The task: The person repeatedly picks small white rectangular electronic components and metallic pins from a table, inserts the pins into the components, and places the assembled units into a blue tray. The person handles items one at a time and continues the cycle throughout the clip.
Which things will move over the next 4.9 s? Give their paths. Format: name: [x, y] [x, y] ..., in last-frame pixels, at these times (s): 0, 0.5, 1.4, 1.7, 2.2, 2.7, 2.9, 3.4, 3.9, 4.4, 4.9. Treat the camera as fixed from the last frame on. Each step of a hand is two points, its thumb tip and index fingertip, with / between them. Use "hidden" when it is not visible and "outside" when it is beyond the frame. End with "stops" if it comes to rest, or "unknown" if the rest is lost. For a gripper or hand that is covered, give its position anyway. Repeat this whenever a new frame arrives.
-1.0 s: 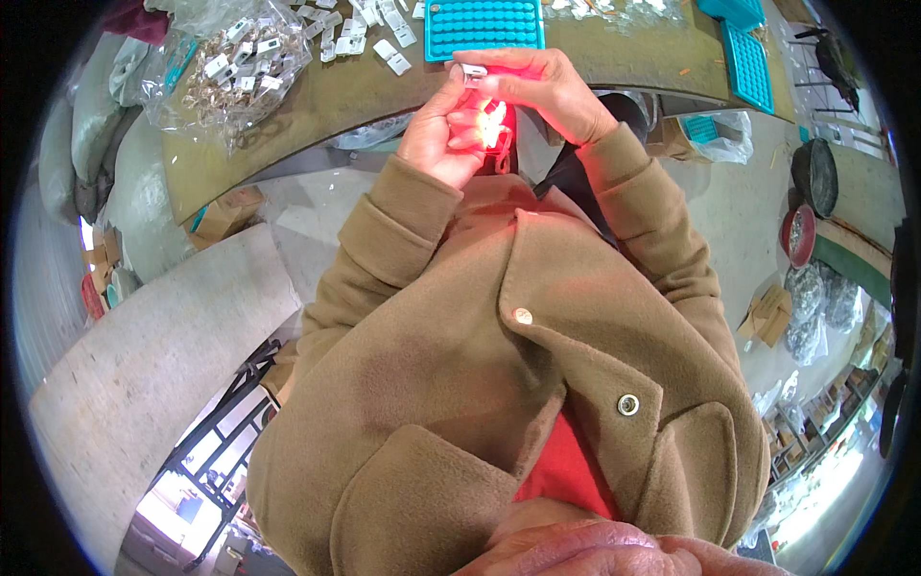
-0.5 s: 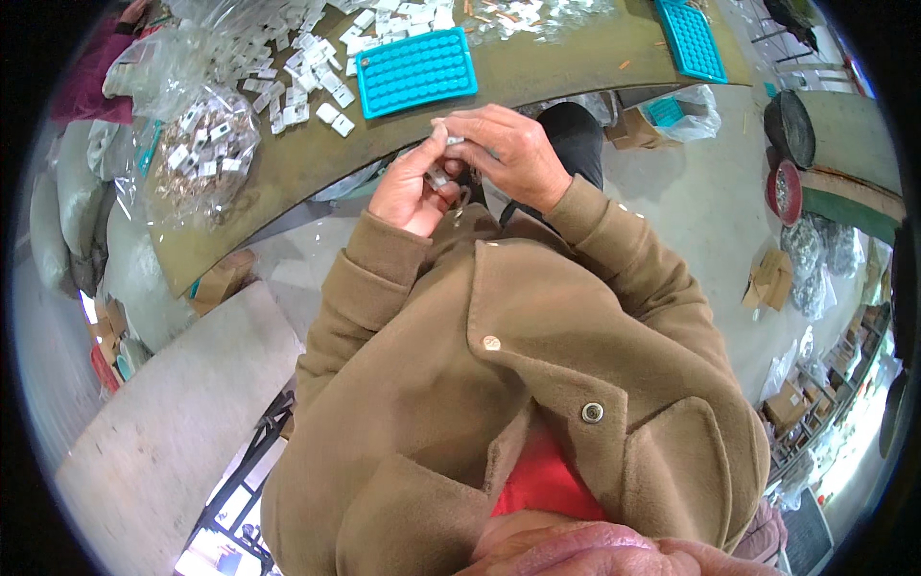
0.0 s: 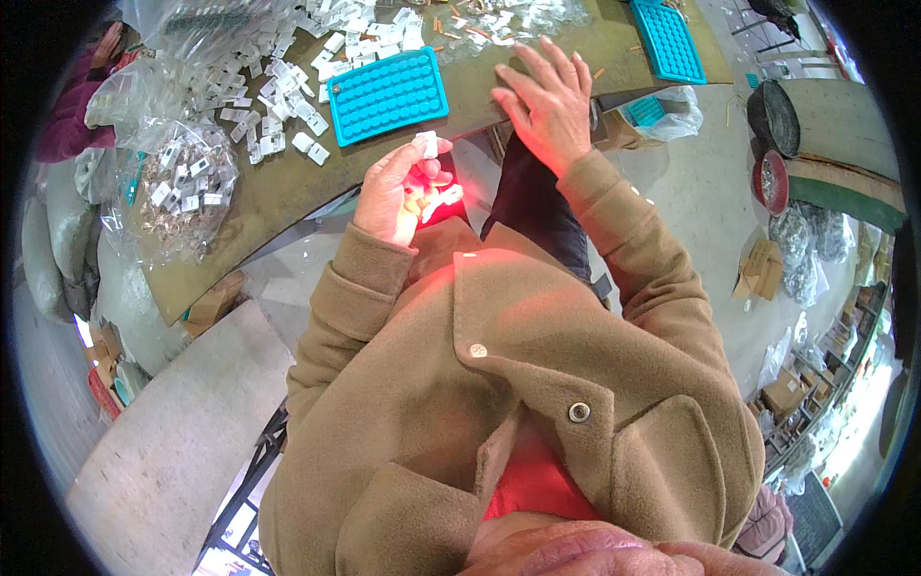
white LED light modules with coiled wire: [429, 167] [429, 178] [419, 176] [406, 173] [414, 167] [155, 166] hidden hidden hidden hidden hidden
small circuit board with coiled copper wire: hidden hidden hidden hidden hidden hidden hidden [488, 7] [437, 42] [376, 107] [397, 185]
left hand: [417, 141]/[443, 144] [411, 147]/[446, 145] [407, 151]/[424, 153] [393, 145]/[410, 150] [393, 135]/[415, 134] [156, 154]/[158, 146] [167, 162]/[158, 152] [170, 165]/[156, 149] [371, 62]/[386, 48] [355, 91]/[361, 96] [385, 145]/[406, 153]
right hand: [500, 91]/[506, 65] [491, 130]/[488, 122] [431, 144]/[423, 141] [425, 143]/[422, 141] [451, 112]/[441, 101] [477, 59]/[493, 26] [467, 95]/[466, 59] outside [430, 25]/[441, 29] [388, 90]/[383, 93] [399, 136]/[383, 140]

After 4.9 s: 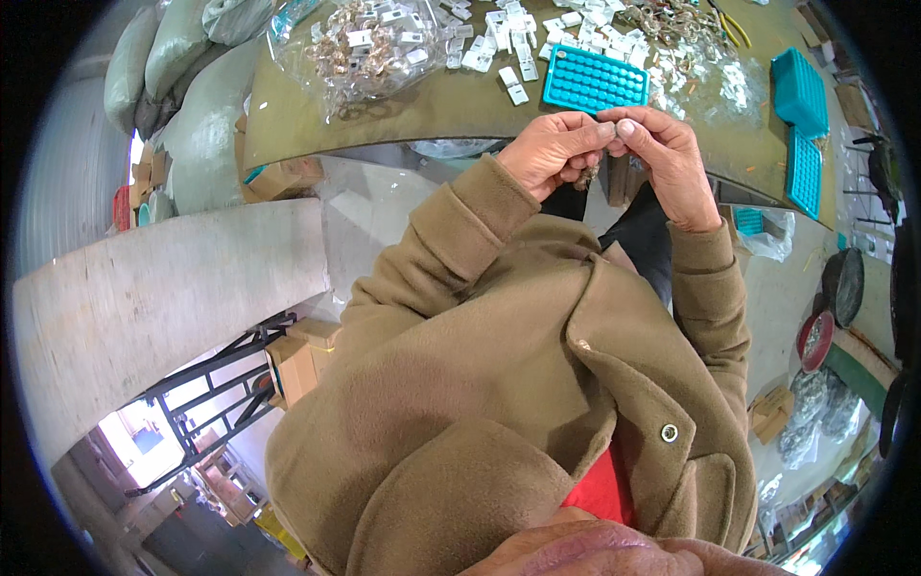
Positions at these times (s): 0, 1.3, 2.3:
small circuit board with coiled copper wire: [593, 158] [596, 138] [600, 156]
left hand: [604, 122]/[609, 140] [595, 142]/[592, 140] [591, 159]/[590, 156]
right hand: [623, 123]/[603, 117] [610, 135]/[607, 131] [618, 141]/[616, 136]

